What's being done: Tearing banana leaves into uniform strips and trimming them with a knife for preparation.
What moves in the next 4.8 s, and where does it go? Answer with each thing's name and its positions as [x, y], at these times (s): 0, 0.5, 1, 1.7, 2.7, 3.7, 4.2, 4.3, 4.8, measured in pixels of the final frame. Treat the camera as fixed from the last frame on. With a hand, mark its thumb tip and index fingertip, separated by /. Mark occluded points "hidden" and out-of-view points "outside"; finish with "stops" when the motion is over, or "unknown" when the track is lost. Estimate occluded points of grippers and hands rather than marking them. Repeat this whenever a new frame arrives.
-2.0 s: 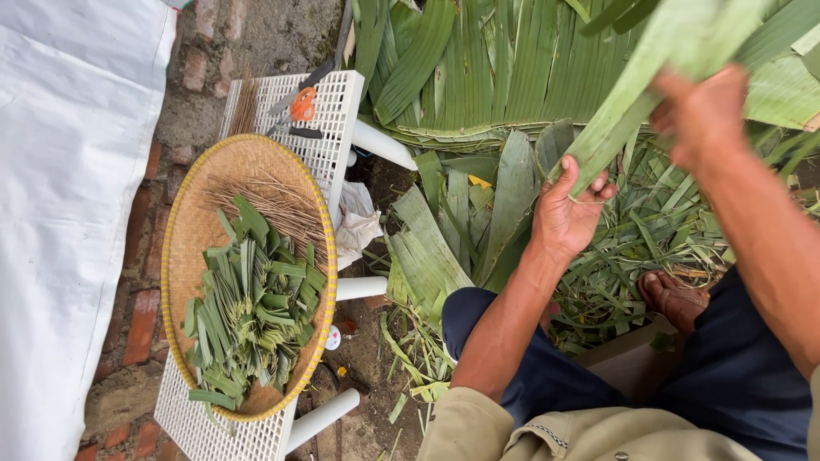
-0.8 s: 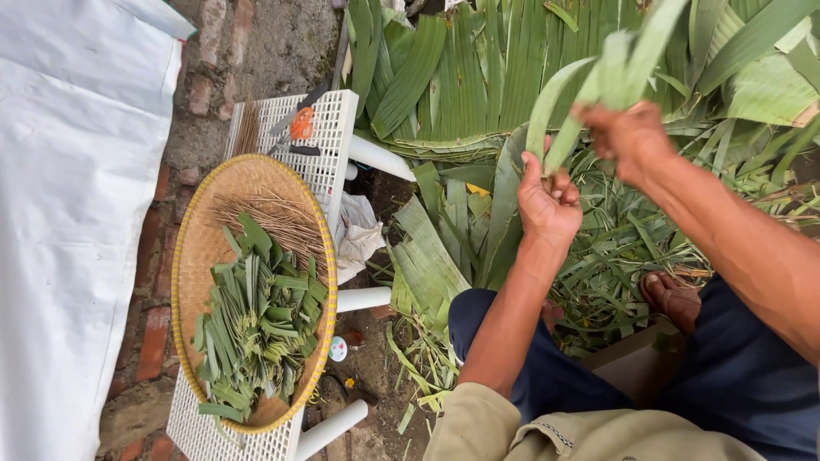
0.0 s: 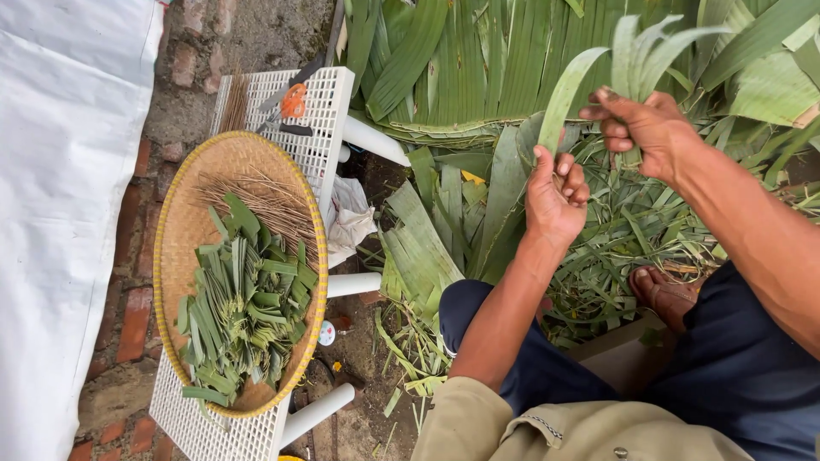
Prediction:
bunch of narrow banana leaf strips: [637, 64] [647, 59] [737, 64] [622, 60] [628, 76] [649, 80] [649, 81] [639, 82] [617, 103]
wide rectangular banana leaf piece: hidden hidden hidden [579, 163] [551, 195] [515, 103] [508, 106] [510, 105] [543, 112]
left hand: [537, 146]/[561, 130] [534, 141]/[559, 124] [501, 156]/[528, 143] [547, 172]/[549, 221] [513, 204]/[524, 196] [485, 169]/[464, 182] [497, 166]/[481, 156] [500, 167]/[484, 152] [539, 169]/[527, 161]
right hand: [593, 98]/[592, 107] [590, 100]/[624, 117] [721, 39]/[725, 42] [591, 124]/[620, 126] [598, 107]/[598, 123] [614, 96]/[628, 116] [610, 103]/[622, 118] [598, 113]/[608, 127] [562, 128]/[583, 137]

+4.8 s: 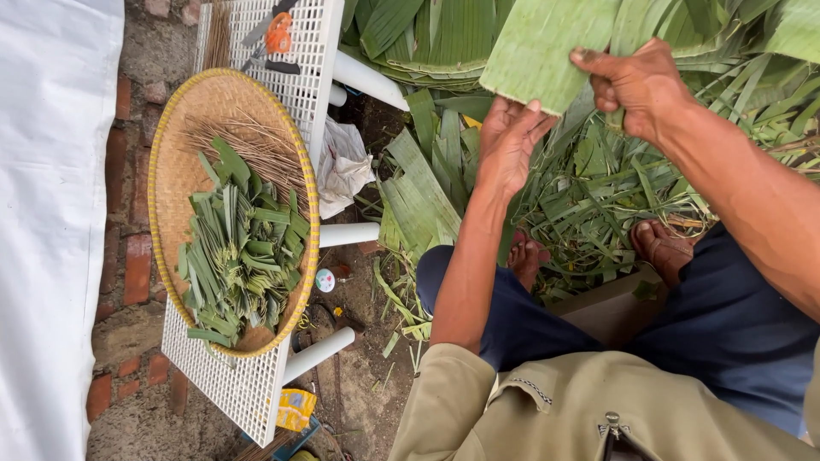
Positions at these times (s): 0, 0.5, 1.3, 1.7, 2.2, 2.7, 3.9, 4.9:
bunch of narrow banana leaf strips: [638, 26] outside outside outside outside outside [691, 1] outside
wide rectangular banana leaf piece: [551, 38] [595, 7] outside outside outside [491, 14] [514, 28] [535, 30]
left hand: [542, 107]/[530, 99] [550, 120]/[560, 105] [484, 107]/[490, 102] [450, 121]/[459, 107] [517, 76]/[552, 71] [500, 90]/[489, 66] [507, 90]/[496, 70] [519, 97]/[510, 73]
right hand: [571, 57]/[595, 69] outside/[688, 13] outside outside [635, 38]/[675, 61] [582, 110]/[645, 122] outside/[650, 41] [585, 85]/[633, 93]

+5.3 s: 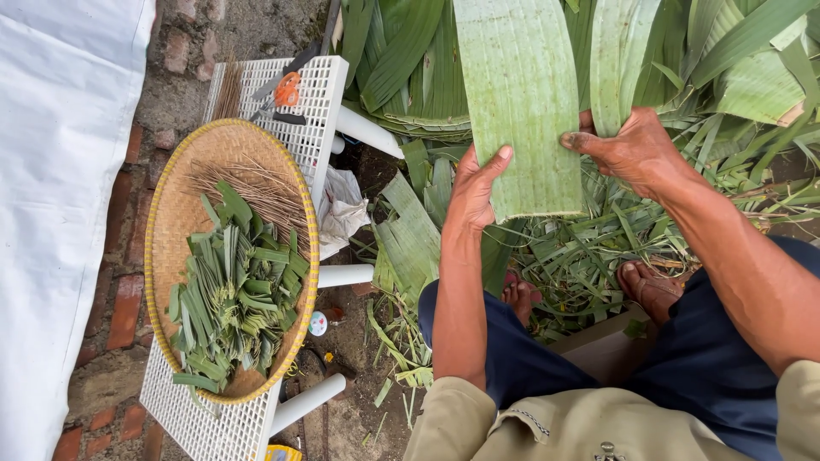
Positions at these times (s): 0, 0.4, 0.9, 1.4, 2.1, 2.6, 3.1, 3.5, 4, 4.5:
bunch of narrow banana leaf strips: [618, 54] [614, 54] [632, 49] [669, 73] [713, 91] [712, 152] [695, 180] [635, 82] [565, 121] [475, 155]
wide rectangular banana leaf piece: [519, 96] [519, 96] [512, 100] [513, 124] [527, 128] [548, 126] [533, 144] [516, 120] [494, 97] [494, 97]
left hand: [509, 152]/[500, 131] [508, 151]/[499, 131] [506, 150]/[494, 132] [510, 153]/[501, 137] [529, 152]/[505, 142] [541, 154]/[514, 140] [523, 175]/[512, 157] [493, 140]/[473, 127] [504, 139]/[543, 136] [466, 139]/[489, 137]
right hand: [566, 142]/[621, 150] [566, 144]/[621, 157] [583, 121]/[585, 122] [645, 77]/[633, 94] [706, 70]/[696, 75] [700, 76]/[697, 85] [681, 95]/[696, 116] [609, 119]/[606, 134] [547, 168]/[552, 176] [504, 210]/[502, 213]

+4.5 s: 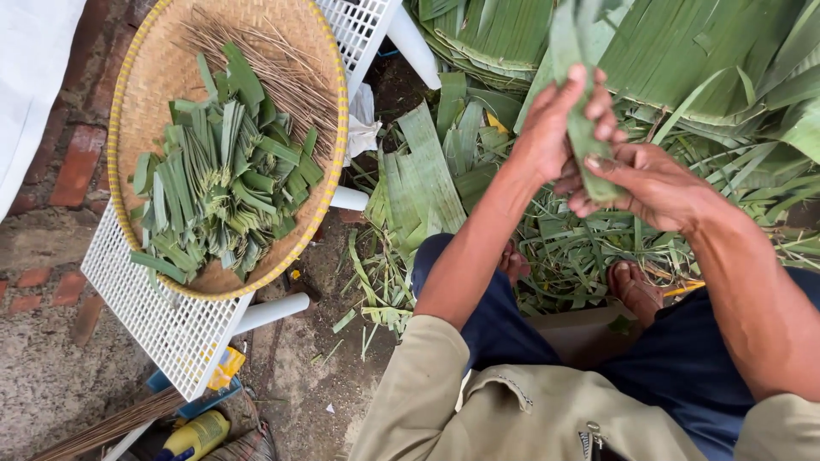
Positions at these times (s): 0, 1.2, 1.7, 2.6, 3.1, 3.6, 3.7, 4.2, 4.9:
bunch of narrow banana leaf strips: [579, 96] hidden hidden [606, 68] [623, 69] [601, 69] [600, 64] [621, 61] [606, 22]
small black-handled knife: outside outside [346, 3] [664, 109] [691, 171] [684, 119] [726, 105] [729, 94] [715, 89]
right hand: [586, 169]/[577, 173] [362, 17]/outside [372, 25]/[381, 14] [695, 133]/[693, 131] [686, 178]/[701, 156] [692, 147]/[706, 155] [681, 137]/[703, 140] [647, 134]/[688, 131] [652, 135]/[664, 116]

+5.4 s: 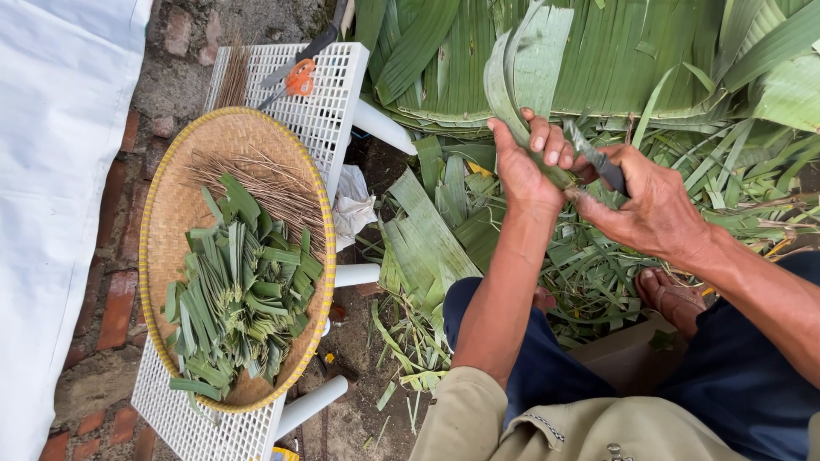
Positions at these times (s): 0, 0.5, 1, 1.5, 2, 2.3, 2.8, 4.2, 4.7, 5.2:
bunch of narrow banana leaf strips: [506, 96] [517, 94] [542, 123] [540, 108] [668, 80] [654, 98] [596, 88] [657, 94] [649, 101] [639, 103]
small black-handled knife: [594, 158] [615, 144] [583, 187] [676, 109] [730, 52] [733, 48] [655, 104] [657, 130] stops
left hand: [489, 120]/[530, 116] [492, 113]/[547, 110] [508, 113]/[556, 118] [517, 105]/[567, 127] [656, 162]/[638, 152] [630, 149]/[640, 153] [590, 123]/[608, 130] [615, 152]/[634, 150] [612, 149]/[631, 147] [601, 138]/[636, 133]
right hand: [579, 197]/[592, 164] [586, 184]/[606, 162] [606, 209]/[633, 185] [635, 145]/[645, 156] [637, 121]/[679, 111] [691, 84]/[672, 110] [674, 109]/[632, 127] [675, 134]/[678, 134] [672, 134]/[696, 135] [671, 135]/[655, 99]

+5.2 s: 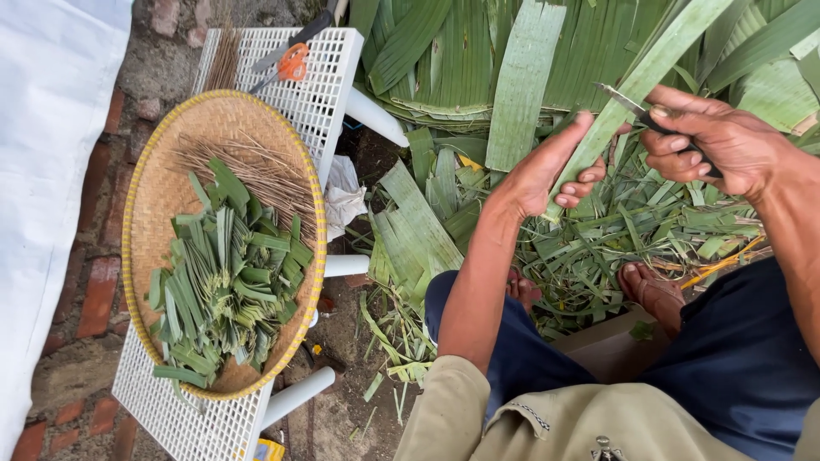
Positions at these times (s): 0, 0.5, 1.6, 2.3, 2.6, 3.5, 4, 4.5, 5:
bunch of narrow banana leaf strips: [628, 92] [643, 81] [641, 80] [641, 79] [636, 113] [564, 218] [538, 245] [548, 236] [567, 166]
small black-handled knife: [643, 115] [643, 118] [637, 114] [633, 114] [610, 111] [634, 136] [649, 177] [647, 136] [729, 73]
left hand: [591, 124]/[624, 122] [602, 141]/[600, 118] [602, 140]/[608, 121] [600, 138]/[613, 125] [558, 103]/[618, 137] [606, 174]/[611, 176] [585, 220]/[592, 201] [614, 198]/[630, 188] [581, 122]/[612, 113]
right hand: [657, 124]/[643, 90] [654, 126]/[662, 117] [648, 128]/[630, 88] [650, 131]/[635, 90] [654, 134]/[621, 113] [646, 152]/[652, 162] [691, 167]/[682, 173] [638, 170]/[630, 167] [682, 117]/[685, 120]

